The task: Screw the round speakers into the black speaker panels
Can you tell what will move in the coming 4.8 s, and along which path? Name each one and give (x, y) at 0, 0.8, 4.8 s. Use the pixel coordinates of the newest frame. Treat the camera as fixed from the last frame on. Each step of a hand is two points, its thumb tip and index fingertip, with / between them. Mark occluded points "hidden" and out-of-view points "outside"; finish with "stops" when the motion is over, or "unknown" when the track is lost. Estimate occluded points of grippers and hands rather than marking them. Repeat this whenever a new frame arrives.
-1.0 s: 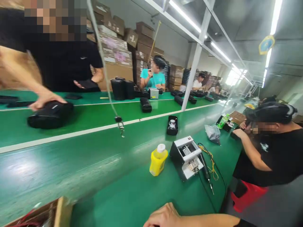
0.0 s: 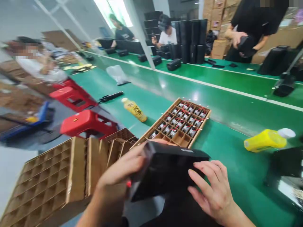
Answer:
black speaker panel: (169, 172) (227, 175) (219, 172)
right hand: (196, 183)/(193, 173) (220, 185)/(214, 170) (227, 183)/(228, 172)

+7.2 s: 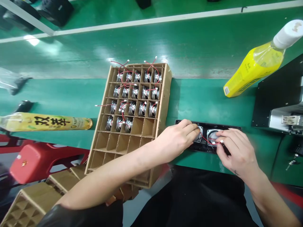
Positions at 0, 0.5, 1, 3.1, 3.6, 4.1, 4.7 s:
round silver speaker: (195, 134) (196, 135) (196, 135) (209, 137) stops
black electric screwdriver: (298, 155) (298, 155) (298, 155) (298, 155) outside outside hidden
left hand: (196, 138)/(199, 132) (197, 138)/(200, 134) (196, 139)/(199, 134) (210, 146)/(215, 139) (215, 153)/(216, 136) (202, 146)/(214, 137) (217, 153)/(229, 142)
right hand: (218, 141)/(218, 142) (221, 142)/(215, 135) (220, 142)/(216, 133) unknown

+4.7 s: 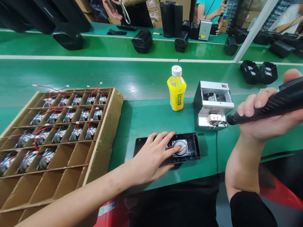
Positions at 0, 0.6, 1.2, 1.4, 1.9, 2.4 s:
black electric screwdriver: (272, 105) (299, 116) (282, 138) (287, 154) (270, 151) (259, 148)
yellow rubber band cord: (239, 122) (242, 128) (237, 147) (234, 155) (222, 142) (220, 141)
left hand: (171, 162)/(180, 147) (171, 160)/(182, 148) (234, 162)/(235, 154) (228, 156)/(219, 164) (216, 141)/(212, 150) (213, 142)/(208, 152)
right hand: outside/(286, 70) outside (291, 132)/outside (302, 143)/(296, 129) unknown

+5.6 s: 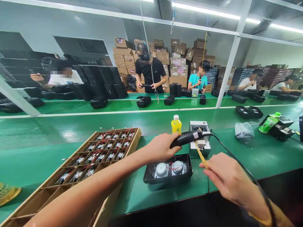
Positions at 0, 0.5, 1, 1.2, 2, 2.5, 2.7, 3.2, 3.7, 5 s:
black electric screwdriver: (182, 139) (189, 169) (186, 161) (183, 157) (217, 197) (218, 212) (215, 207) (215, 192) (229, 192) (231, 167)
yellow rubber band cord: (201, 156) (204, 164) (200, 158) (197, 153) (224, 204) (234, 203) (229, 204) (229, 191) (247, 196) (240, 165)
left hand: (181, 148)/(181, 144) (180, 177)/(183, 174) (182, 172)/(185, 162) (183, 170)/(188, 154) (237, 219)/(225, 204) (227, 225)/(226, 214) outside/(219, 214) (243, 201)/(225, 204) (266, 214)/(241, 209) (251, 175)/(239, 158)
right hand: (203, 171)/(200, 170) (194, 140)/(194, 140) (241, 207)/(221, 217) (205, 187)/(200, 195) outside (232, 182)/(236, 190) (226, 173)/(228, 172) outside/(232, 219) (240, 198)/(227, 185) unknown

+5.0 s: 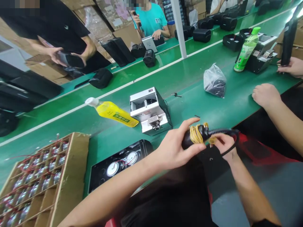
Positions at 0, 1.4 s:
left hand: (207, 144)/(199, 122) (202, 136)/(196, 135)

